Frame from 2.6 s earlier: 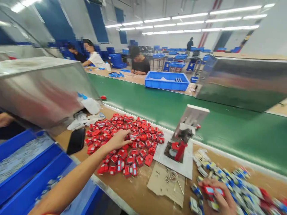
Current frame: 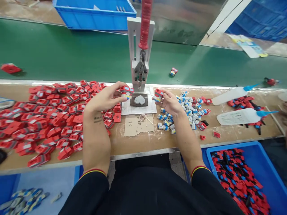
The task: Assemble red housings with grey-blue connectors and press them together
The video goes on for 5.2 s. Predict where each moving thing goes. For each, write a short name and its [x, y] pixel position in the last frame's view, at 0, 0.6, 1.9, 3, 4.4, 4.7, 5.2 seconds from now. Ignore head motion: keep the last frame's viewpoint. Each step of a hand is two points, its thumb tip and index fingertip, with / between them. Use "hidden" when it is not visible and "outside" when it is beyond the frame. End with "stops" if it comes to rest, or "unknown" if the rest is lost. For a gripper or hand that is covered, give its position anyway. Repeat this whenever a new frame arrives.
red press lever handle: [145, 21] [145, 21] [145, 21] [147, 95] [141, 92] stops
red housing with fitted connector: [127, 92] [131, 89] [139, 92] hidden [137, 94] stops
red housing with fitted connector: [158, 96] [163, 93] [180, 83] stops
left hand: [128, 99]/[129, 90] [133, 96]/[133, 88] [141, 97]/[141, 88] unknown
right hand: [163, 95]/[158, 92] [170, 91]/[162, 85] [184, 26]/[178, 16] [143, 107]/[142, 107] [140, 101]/[149, 99] [154, 111]/[156, 111] [146, 117]/[146, 119]

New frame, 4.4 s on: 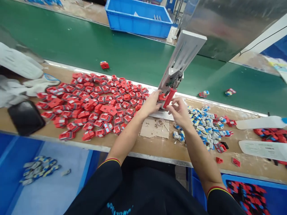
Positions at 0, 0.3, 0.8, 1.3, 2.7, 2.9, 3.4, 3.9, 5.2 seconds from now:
red housing with grey stripe: hidden hidden [137, 104] [152, 109] [159, 122] [158, 121] [155, 117] [157, 119] [153, 112]
cotton swab: hidden hidden [166, 126] [166, 120] [168, 119] [168, 118] [163, 120] [166, 120] [188, 113]
left hand: [160, 104]/[162, 93] [136, 116]/[138, 106] [141, 105]/[138, 102] [155, 112]/[151, 105] [164, 125]/[160, 119] [163, 125]/[159, 118] [160, 121]/[156, 115] [162, 123]/[160, 118] [157, 117]/[154, 108]
right hand: [168, 105]/[174, 105] [175, 118]/[176, 119] [164, 122]/[163, 124] [166, 120]/[165, 121] [172, 117]/[174, 120] [174, 117]/[176, 120] [166, 121]/[166, 123] [169, 119]/[171, 121] [186, 121]/[183, 120]

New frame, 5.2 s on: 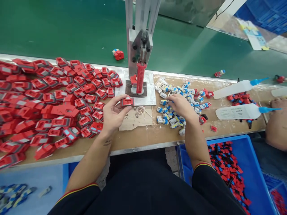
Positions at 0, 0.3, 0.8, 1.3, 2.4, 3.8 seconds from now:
red press lever handle: [140, 78] [140, 78] [140, 78] [140, 78] [140, 78] [167, 3]
red housing with grey stripe: [127, 102] [131, 105] [134, 108] [137, 111] [147, 119] [126, 91]
grey-blue connector: hidden [170, 99] [154, 104] [147, 112] [150, 126] hidden
left hand: [133, 107]/[127, 96] [135, 109]/[132, 98] [140, 114]/[134, 97] [141, 116]/[141, 103] [152, 135]/[151, 113] [130, 102]/[126, 97]
right hand: [168, 103]/[166, 102] [175, 97]/[169, 92] [153, 110]/[155, 97] [146, 114]/[145, 111] [161, 114]/[142, 114] unknown

